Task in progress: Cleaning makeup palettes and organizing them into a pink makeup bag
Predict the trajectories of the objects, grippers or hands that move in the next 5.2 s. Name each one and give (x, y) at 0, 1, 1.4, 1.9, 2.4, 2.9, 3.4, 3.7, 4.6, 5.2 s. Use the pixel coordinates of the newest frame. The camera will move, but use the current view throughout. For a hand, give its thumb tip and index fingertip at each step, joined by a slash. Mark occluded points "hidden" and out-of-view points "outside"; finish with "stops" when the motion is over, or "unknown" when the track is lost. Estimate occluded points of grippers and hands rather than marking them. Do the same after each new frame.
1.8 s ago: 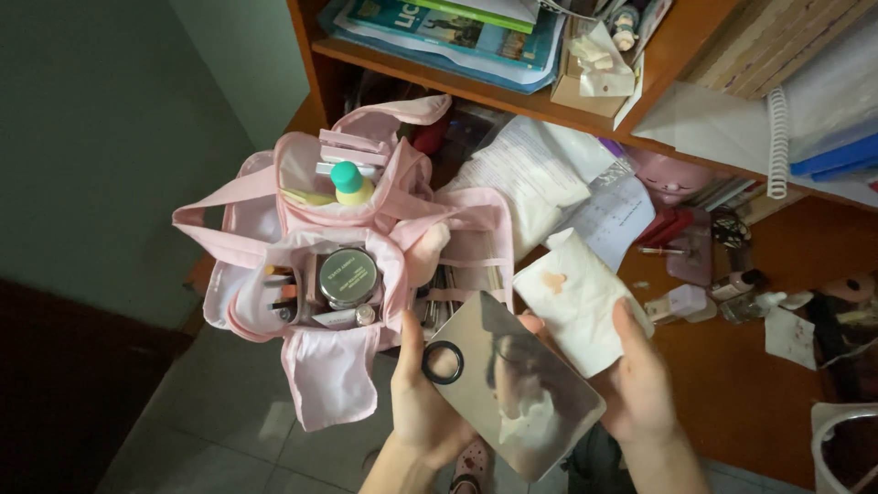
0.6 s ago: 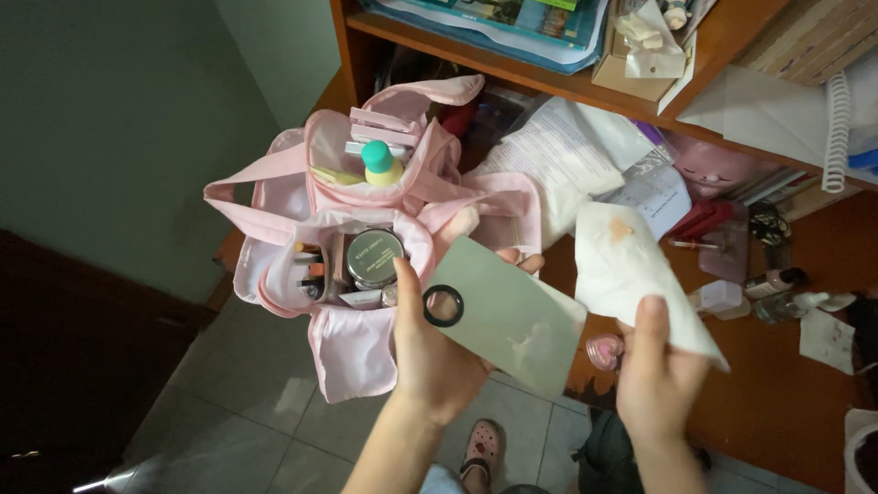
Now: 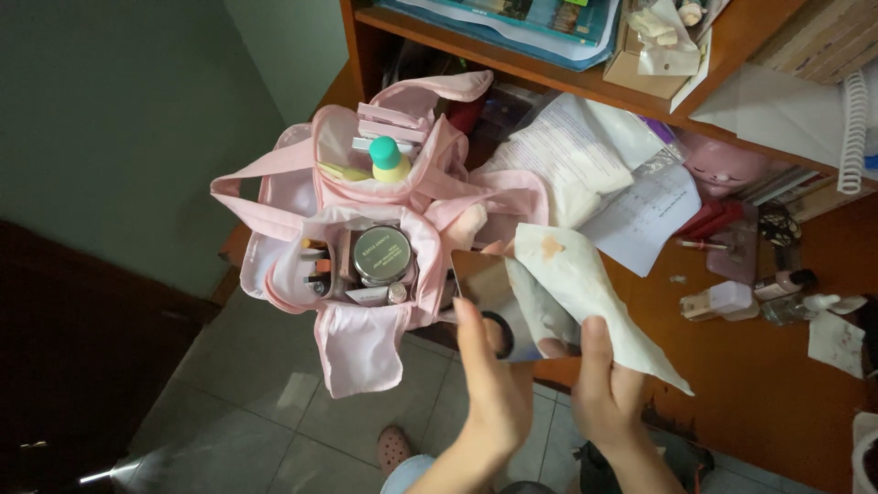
mirrored metal mixing palette with black ring: (510, 307) (520, 328) (514, 321) (517, 344) (541, 340) (521, 320) (509, 312) (509, 322) (550, 359) (579, 382)
stained white tissue: (587, 295) (613, 322) (591, 299) (609, 256) (610, 232) (621, 252) (602, 305) (599, 312) (630, 241) (664, 265)
left hand: (458, 308)/(520, 278) (453, 306)/(501, 278) (446, 299)/(497, 271) (407, 289)/(494, 254) (430, 274)/(524, 252) (411, 264)/(501, 233) (437, 331)/(492, 283) (449, 343)/(499, 297) (419, 322)/(507, 278) (468, 280)/(581, 296)
right hand: (593, 324)/(576, 297) (626, 324)/(596, 313) (632, 313)/(607, 292) (663, 271)/(611, 243) (644, 276)/(554, 277) (680, 267)/(623, 236) (594, 332)/(589, 300) (584, 338)/(573, 315) (696, 288)/(626, 258) (676, 304)/(592, 318)

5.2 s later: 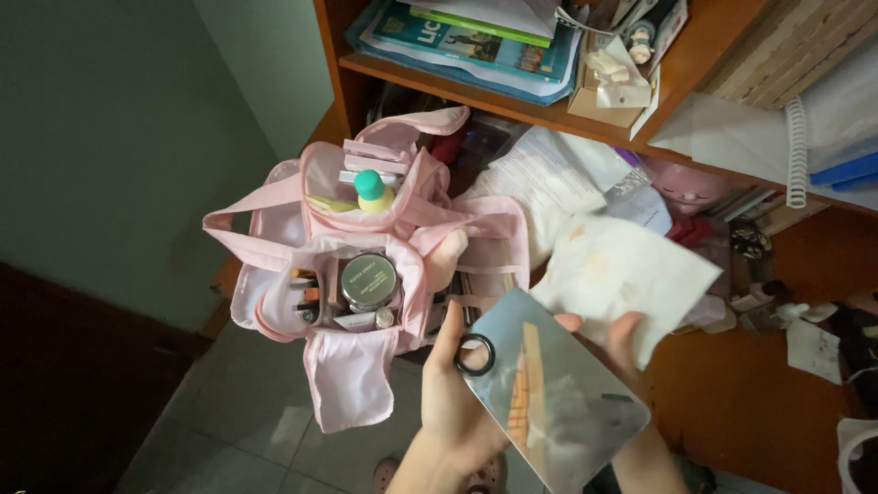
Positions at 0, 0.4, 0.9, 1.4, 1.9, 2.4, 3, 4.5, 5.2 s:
mirrored metal mixing palette with black ring: (553, 391) (491, 368) (483, 344) (478, 294) (486, 304) (485, 310) (484, 319) (472, 315) (489, 371)
stained white tissue: (626, 280) (580, 307) (576, 327) (635, 286) (580, 299) (575, 302) (565, 321) (623, 312) (604, 313)
left hand: (449, 302)/(551, 312) (415, 259)/(489, 252) (452, 234)/(514, 279) (404, 240)/(474, 236) (430, 323)/(477, 298) (453, 337)/(464, 274) (440, 351)/(480, 330) (345, 317)/(434, 256) (352, 295)/(486, 277)
right hand: (640, 316)/(564, 332) (698, 283)/(585, 281) (615, 312)/(562, 294) (599, 289)/(609, 269) (563, 322)/(562, 291) (580, 319)/(562, 291) (553, 369)/(543, 340) (656, 327)/(629, 290) (618, 341)/(600, 296)

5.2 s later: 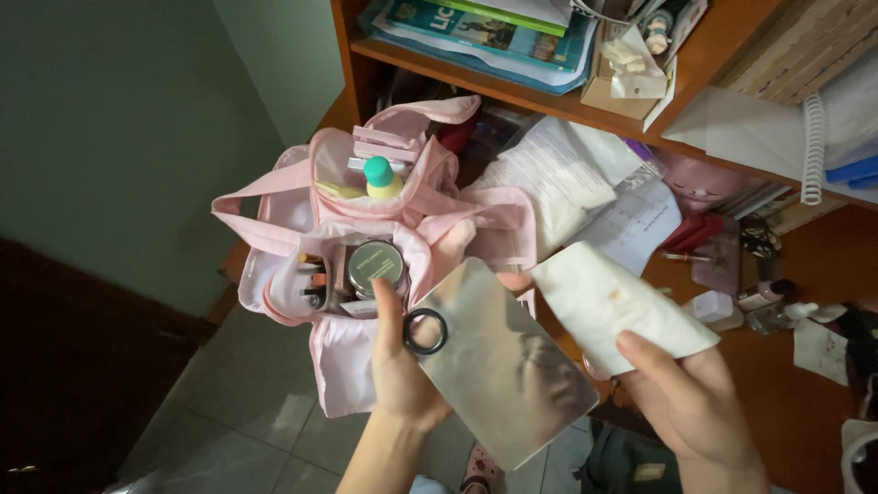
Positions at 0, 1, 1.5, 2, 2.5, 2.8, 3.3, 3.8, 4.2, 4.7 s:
mirrored metal mixing palette with black ring: (501, 362) (511, 333) (512, 347) (511, 353) (518, 352) (514, 350) (519, 345) (514, 338) (510, 335) (489, 293)
stained white tissue: (617, 307) (571, 288) (564, 307) (568, 319) (584, 308) (572, 333) (589, 309) (575, 328) (586, 313) (571, 333)
left hand: (363, 282)/(499, 267) (416, 273)/(519, 268) (411, 279)/(509, 272) (411, 271)/(506, 270) (410, 271)/(482, 263) (414, 278)/(506, 274) (417, 267)/(511, 269) (416, 265)/(510, 273) (406, 261)/(502, 263) (397, 267)/(491, 270)
right hand: (632, 337)/(614, 291) (569, 339)/(558, 319) (578, 357)/(552, 335) (577, 366)/(562, 345) (589, 365)/(574, 352) (588, 395)/(602, 371) (602, 364)/(582, 352) (590, 380)/(572, 365) (595, 366)/(580, 333) (589, 391)/(573, 368)

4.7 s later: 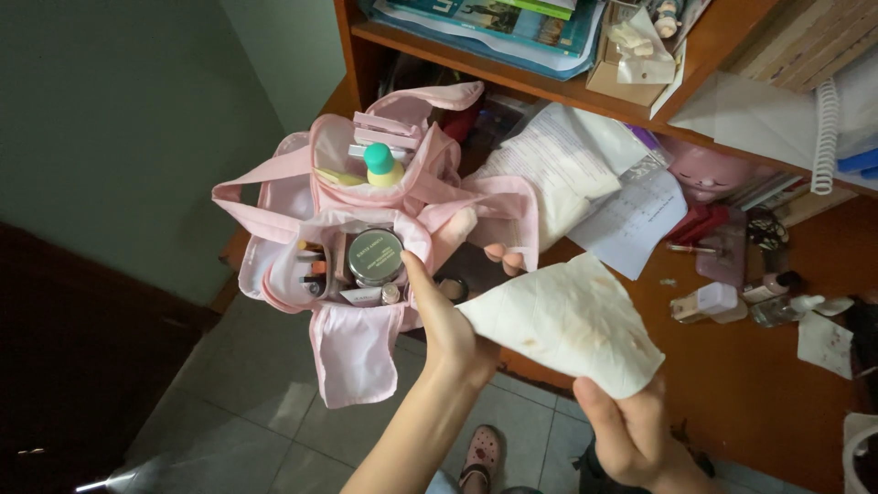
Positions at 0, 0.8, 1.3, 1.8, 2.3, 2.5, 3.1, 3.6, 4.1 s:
mirrored metal mixing palette with black ring: (491, 281) (493, 309) (507, 275) (516, 316) (534, 373) (525, 363) (506, 368) (480, 350) (505, 371)
stained white tissue: (573, 321) (598, 314) (702, 272) (640, 279) (607, 290) (590, 298) (584, 338) (591, 279) (582, 325)
left hand: (398, 254)/(493, 258) (377, 264)/(488, 238) (341, 258)/(466, 201) (373, 260)/(495, 235) (410, 278)/(547, 289) (401, 271)/(524, 260) (449, 232)/(542, 271) (401, 231)/(475, 209) (437, 243)/(536, 281)
right hand: (591, 380)/(575, 356) (594, 366)/(585, 333) (760, 307)/(706, 255) (702, 307)/(642, 274) (630, 342)/(598, 324) (617, 348)/(586, 352) (619, 335)/(574, 239) (603, 287)/(600, 279) (593, 303)/(560, 276)

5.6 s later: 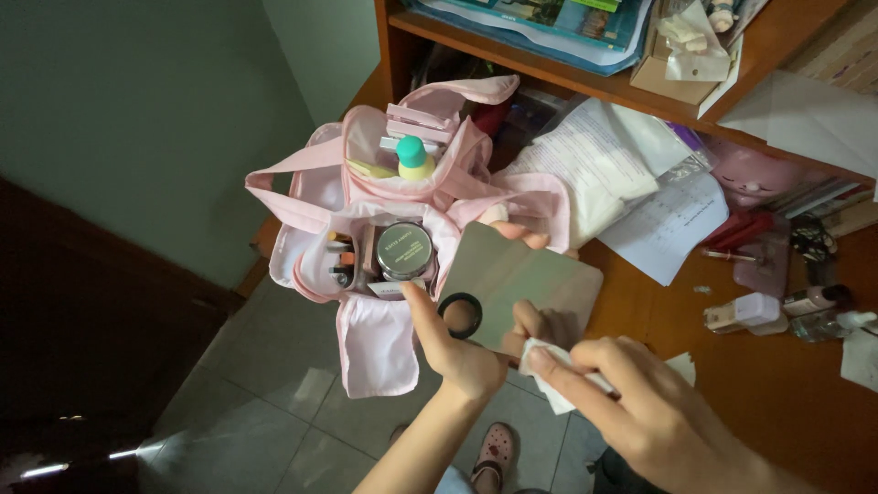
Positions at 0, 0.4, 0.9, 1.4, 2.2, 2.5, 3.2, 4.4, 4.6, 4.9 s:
mirrored metal mixing palette with black ring: (519, 296) (545, 304) (539, 302) (527, 297) (519, 294) (512, 287) (515, 299) (452, 280) (453, 292) (522, 352)
stained white tissue: (560, 376) (560, 363) (550, 367) (545, 343) (563, 315) (546, 372) (575, 334) (542, 416) (648, 376) (716, 359)
left hand: (394, 288)/(508, 229) (426, 285)/(545, 251) (412, 290)/(520, 230) (406, 281)/(510, 227) (403, 268)/(487, 230) (391, 265)/(488, 217) (390, 255)/(483, 212) (351, 268)/(414, 211) (373, 286)/(413, 253) (461, 335)/(502, 318)
right hand: (578, 393)/(537, 348) (582, 384)/(548, 332) (571, 388)/(536, 341) (571, 369)/(537, 321) (595, 332)/(562, 288) (567, 394)/(534, 340) (597, 372)/(567, 311) (556, 416)/(528, 380) (631, 361)/(600, 333) (702, 305)/(694, 283)

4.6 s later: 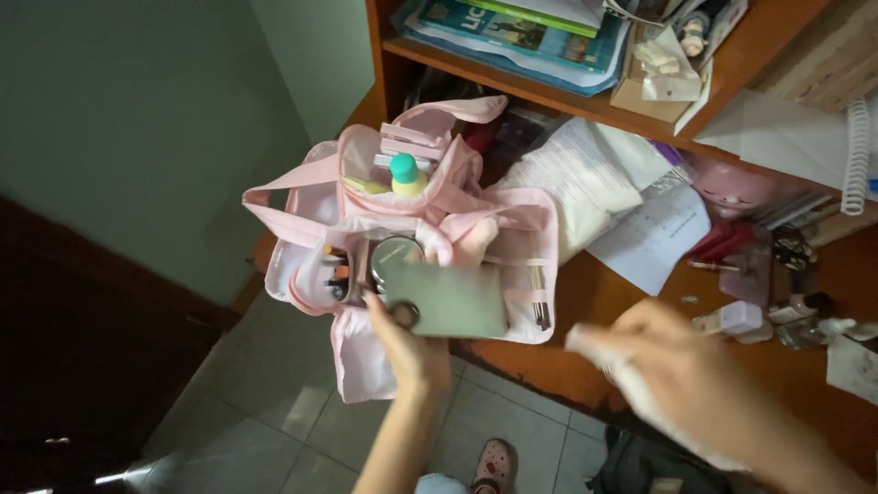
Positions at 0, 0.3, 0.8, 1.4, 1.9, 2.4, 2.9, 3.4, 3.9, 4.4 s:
mirrored metal mixing palette with black ring: (444, 299) (514, 361) (593, 365) (629, 369) (632, 370) (651, 375) stops
stained white tissue: (634, 381) (700, 365) (754, 356) (773, 350) (754, 349) (769, 343) (754, 305) (742, 327) (759, 348) (718, 373)
left hand: (367, 294)/(407, 263) (454, 345)/(495, 329) (550, 351)/(566, 355) (592, 344)/(584, 346) (595, 342)/(582, 340) (644, 333)/(642, 343) (667, 332)/(683, 326) (644, 329)/(661, 336) (655, 339)/(668, 331) (654, 332)/(666, 329)
right hand: (618, 367)/(587, 340) (685, 312)/(678, 291) (755, 308)/(749, 306) (792, 302)/(789, 285) (794, 296)/(767, 288) (816, 287)/(794, 279) (854, 287)/(822, 255) (741, 339)/(762, 303) (716, 358)/(737, 313) (698, 353)/(713, 316)

